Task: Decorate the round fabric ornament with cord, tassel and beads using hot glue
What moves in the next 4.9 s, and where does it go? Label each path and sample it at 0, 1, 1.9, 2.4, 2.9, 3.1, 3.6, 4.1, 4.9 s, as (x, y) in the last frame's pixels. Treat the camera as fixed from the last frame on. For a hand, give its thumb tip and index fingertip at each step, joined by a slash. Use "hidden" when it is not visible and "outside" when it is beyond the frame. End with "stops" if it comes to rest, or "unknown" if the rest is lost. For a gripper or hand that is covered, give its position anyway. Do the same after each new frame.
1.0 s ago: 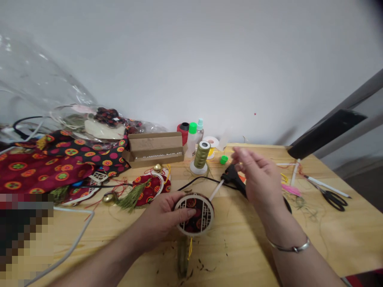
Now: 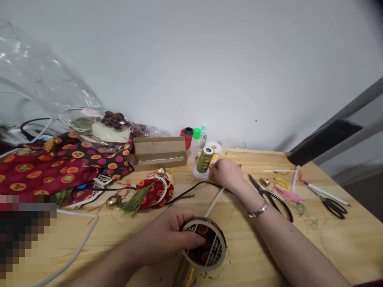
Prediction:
round fabric ornament with tassel: (204, 243) (192, 209) (189, 202) (185, 198) (184, 196) (184, 196) (190, 202) (199, 220) (198, 219)
frayed green thread bundle: hidden (218, 185) (211, 190) (221, 184) (221, 180) (222, 179) (214, 186) (207, 193) (201, 194)
left hand: (209, 245)/(216, 238) (199, 203)/(200, 197) (196, 196)/(197, 191) (192, 191)/(192, 187) (191, 190)/(191, 187) (191, 190)/(191, 186) (194, 197)/(196, 189) (203, 217)/(207, 192) (202, 216)/(207, 202)
right hand: (215, 168)/(215, 172) (223, 183)/(224, 187) (212, 183)/(210, 192) (221, 184)/(226, 191) (222, 174)/(228, 186) (222, 172)/(233, 187) (214, 177)/(218, 187) (203, 196)/(198, 202) (200, 197)/(193, 198)

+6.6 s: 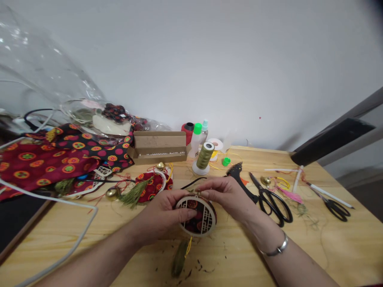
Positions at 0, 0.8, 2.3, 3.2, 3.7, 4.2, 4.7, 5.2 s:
round fabric ornament with tassel: (195, 216) (196, 216) (184, 190) (188, 198) (193, 216) (194, 269) (194, 278) (195, 274)
frayed green thread bundle: (197, 192) (196, 193) (247, 171) (224, 235) (224, 239) stops
thin green thread tangle: (305, 214) (305, 214) (305, 214) (305, 214) (305, 214) (309, 208) (314, 203) hidden
left hand: (199, 215)/(203, 207) (199, 214)/(202, 209) (190, 186)/(190, 180) (195, 194)/(196, 189) (200, 214)/(203, 208) (200, 285)/(210, 279) outside outside/(210, 283)
right hand: (199, 195)/(195, 192) (197, 198)/(196, 195) (245, 161)/(245, 165) (237, 219)/(236, 231) (308, 199)/(314, 204) (333, 198)/(327, 200) (327, 167)/(318, 168) (201, 192)/(200, 197)

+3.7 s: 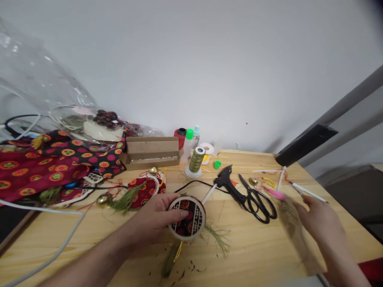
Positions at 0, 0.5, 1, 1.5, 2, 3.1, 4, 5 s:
round fabric ornament with tassel: (186, 218) (186, 267) (187, 276) (187, 272) (188, 262) (185, 212) stops
olive green cord loop: hidden (160, 211) (160, 211) (160, 211) (166, 202) (186, 187) (184, 191) hidden
thin green thread tangle: (288, 210) (290, 205) (291, 199) hidden hidden hidden hidden hidden
left hand: (192, 215)/(196, 210) (192, 280)/(202, 274) outside (195, 286)/(201, 279) (196, 272)/(202, 264) (194, 209)/(193, 206) (193, 211)/(195, 204) (190, 208)/(191, 203)
right hand: (290, 196)/(295, 201) (310, 195)/(305, 197) (301, 167)/(294, 169) (194, 195)/(192, 199) (193, 193)/(190, 199) (193, 192)/(192, 201) (188, 192)/(187, 195) (186, 197)/(185, 199)

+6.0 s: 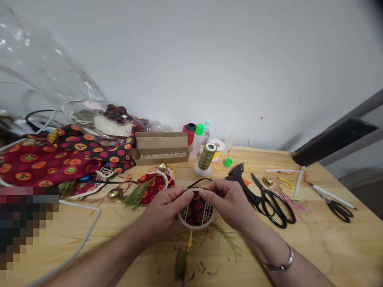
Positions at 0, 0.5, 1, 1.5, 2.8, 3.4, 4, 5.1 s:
round fabric ornament with tassel: (196, 209) (200, 200) (197, 209) (196, 239) (193, 204) (192, 205) (173, 182) (183, 195)
olive green cord loop: hidden hidden hidden hidden hidden hidden (195, 190) (209, 183)
left hand: (196, 193)/(203, 198) (197, 195)/(197, 195) (195, 200)/(202, 195) (201, 214)/(209, 215) (195, 193)/(201, 185) (198, 197)/(200, 188) (178, 171)/(178, 169) (187, 183)/(189, 180)
right hand: (199, 191)/(202, 199) (203, 184)/(209, 193) (205, 199)/(195, 179) (208, 215)/(198, 206) (197, 195)/(197, 193) (196, 194)/(196, 194) (207, 195)/(201, 200) (212, 181)/(211, 186)

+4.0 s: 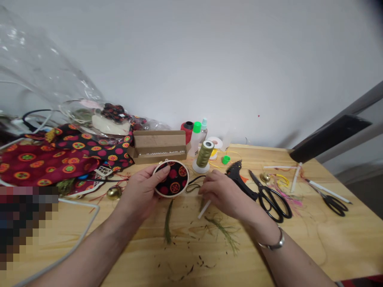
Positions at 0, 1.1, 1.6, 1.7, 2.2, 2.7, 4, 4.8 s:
round fabric ornament with tassel: (171, 179) (181, 192) (186, 205) (187, 207) (189, 210) stops
olive green cord loop: (193, 187) (206, 180) (201, 188) (201, 188) (200, 190) stops
left hand: (175, 168)/(176, 167) (185, 180)/(187, 177) (195, 194)/(198, 190) (196, 198)/(198, 194) (198, 202)/(198, 198) (197, 202)/(198, 199) (196, 200)/(200, 187) (195, 200)/(199, 195)
right hand: (205, 192)/(199, 197) (210, 178)/(209, 182) (203, 183)/(200, 186) (204, 184)/(202, 187) (201, 187)/(205, 190) (199, 189)/(203, 191) (199, 191)/(197, 193) (199, 190)/(198, 195)

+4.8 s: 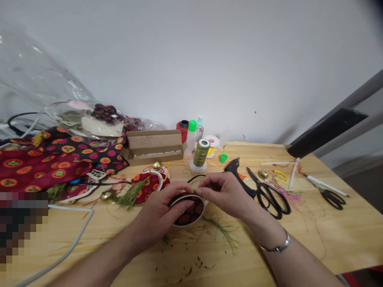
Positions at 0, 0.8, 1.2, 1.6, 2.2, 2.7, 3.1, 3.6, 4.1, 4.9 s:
left hand: (191, 201)/(195, 195) (192, 201)/(193, 195) (192, 204)/(195, 197) (192, 205)/(193, 195) (193, 206)/(195, 197) (193, 206)/(196, 202) (194, 207)/(198, 204) (192, 207)/(198, 204) (191, 205)/(196, 201) (191, 207)/(198, 203)
right hand: (195, 190)/(195, 195) (203, 188)/(197, 186) (199, 191)/(198, 195) (200, 190)/(198, 196) (200, 190)/(198, 196) (201, 191)/(201, 199) (202, 192)/(202, 200) (199, 190)/(197, 196) (197, 187)/(195, 195) (196, 187)/(195, 195)

